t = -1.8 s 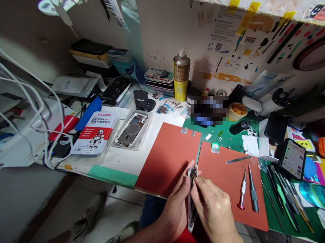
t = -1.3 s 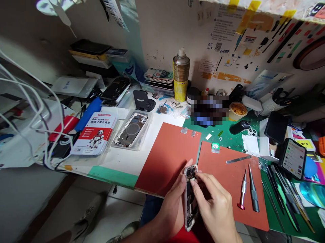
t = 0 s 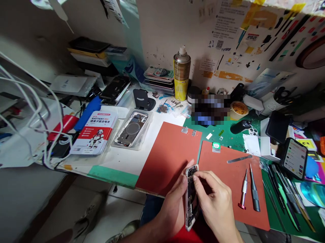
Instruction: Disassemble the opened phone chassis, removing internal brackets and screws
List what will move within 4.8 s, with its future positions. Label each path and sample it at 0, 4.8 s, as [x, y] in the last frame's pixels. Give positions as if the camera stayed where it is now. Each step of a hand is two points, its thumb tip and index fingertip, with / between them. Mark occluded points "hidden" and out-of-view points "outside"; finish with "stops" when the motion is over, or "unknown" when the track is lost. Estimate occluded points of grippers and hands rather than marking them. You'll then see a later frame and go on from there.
right hand: [199, 177]/[192, 179] [291, 184]/[281, 185]

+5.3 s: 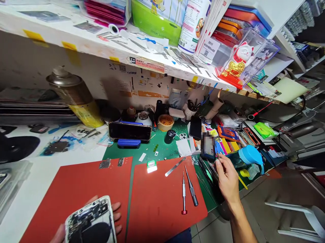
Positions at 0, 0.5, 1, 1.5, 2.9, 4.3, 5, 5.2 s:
thin metal pry tool: [221, 166] [188, 192] [164, 203] [172, 204] [162, 193] [161, 187] [169, 203] outside
small dual-lens camera module: hidden hidden [122, 223] [123, 227] [125, 228] [128, 228] [120, 221] [119, 220]
right hand: [217, 161]/[215, 162] [172, 212]/[174, 207] [147, 211]/[146, 209] [147, 214]/[143, 212] [142, 208]/[137, 214] [143, 203]/[143, 207] [151, 217]/[148, 221] outside/[126, 239]

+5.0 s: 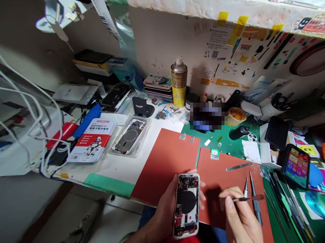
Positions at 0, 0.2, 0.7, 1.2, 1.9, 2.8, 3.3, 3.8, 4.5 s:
opened white phone chassis: [186, 205] [188, 203] [189, 202] [189, 202] [189, 203] [184, 204] [184, 205] [185, 205] [155, 191]
thin metal pry tool: [243, 198] [205, 206] [189, 212] [199, 215] [222, 185] [231, 186] [233, 186] [233, 185] [194, 176]
small dual-lens camera module: [193, 182] [194, 180] [196, 181] [196, 181] [202, 181] [206, 180] [206, 180] [206, 179] [195, 152]
left hand: [179, 172]/[199, 177] [181, 174]/[197, 175] [182, 179]/[197, 177] [181, 177]/[200, 183] [182, 173]/[194, 171] [175, 173]/[188, 168] [175, 174]/[188, 169] [175, 173]/[190, 169] [142, 168]/[156, 158]
right hand: [223, 198]/[217, 198] [198, 201]/[199, 198] [194, 196]/[194, 190] [200, 196]/[199, 194] [207, 184]/[203, 190] [212, 184]/[209, 184] [213, 183]/[210, 185] [214, 182]/[213, 195] [199, 163]/[196, 159]

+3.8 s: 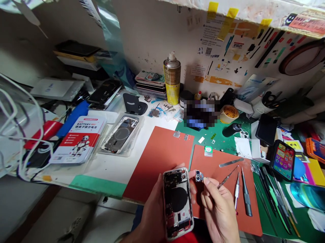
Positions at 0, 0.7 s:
opened white phone chassis: [178, 202] [147, 191]
thin metal pry tool: [224, 180] [187, 173]
small dual-lens camera module: [199, 176] [188, 149]
left hand: [168, 171]/[183, 167] [133, 167]/[149, 157]
right hand: [207, 178]/[206, 191] [192, 160]/[189, 156]

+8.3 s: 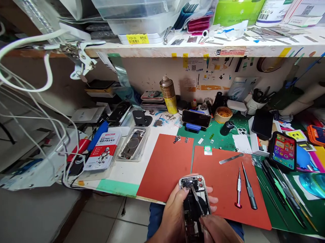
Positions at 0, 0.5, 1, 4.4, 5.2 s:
opened white phone chassis: [195, 208] [197, 207] [198, 203] [187, 191] [175, 181]
left hand: [189, 184]/[198, 181] [191, 186]/[199, 179] [194, 184]/[200, 179] [176, 171]/[185, 164] [168, 162]/[172, 158]

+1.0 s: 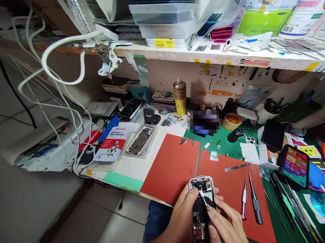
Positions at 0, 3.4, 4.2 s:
opened white phone chassis: [203, 208] [191, 194] [179, 182]
left hand: [201, 188]/[205, 184] [181, 172]/[190, 166] [173, 162]/[177, 159]

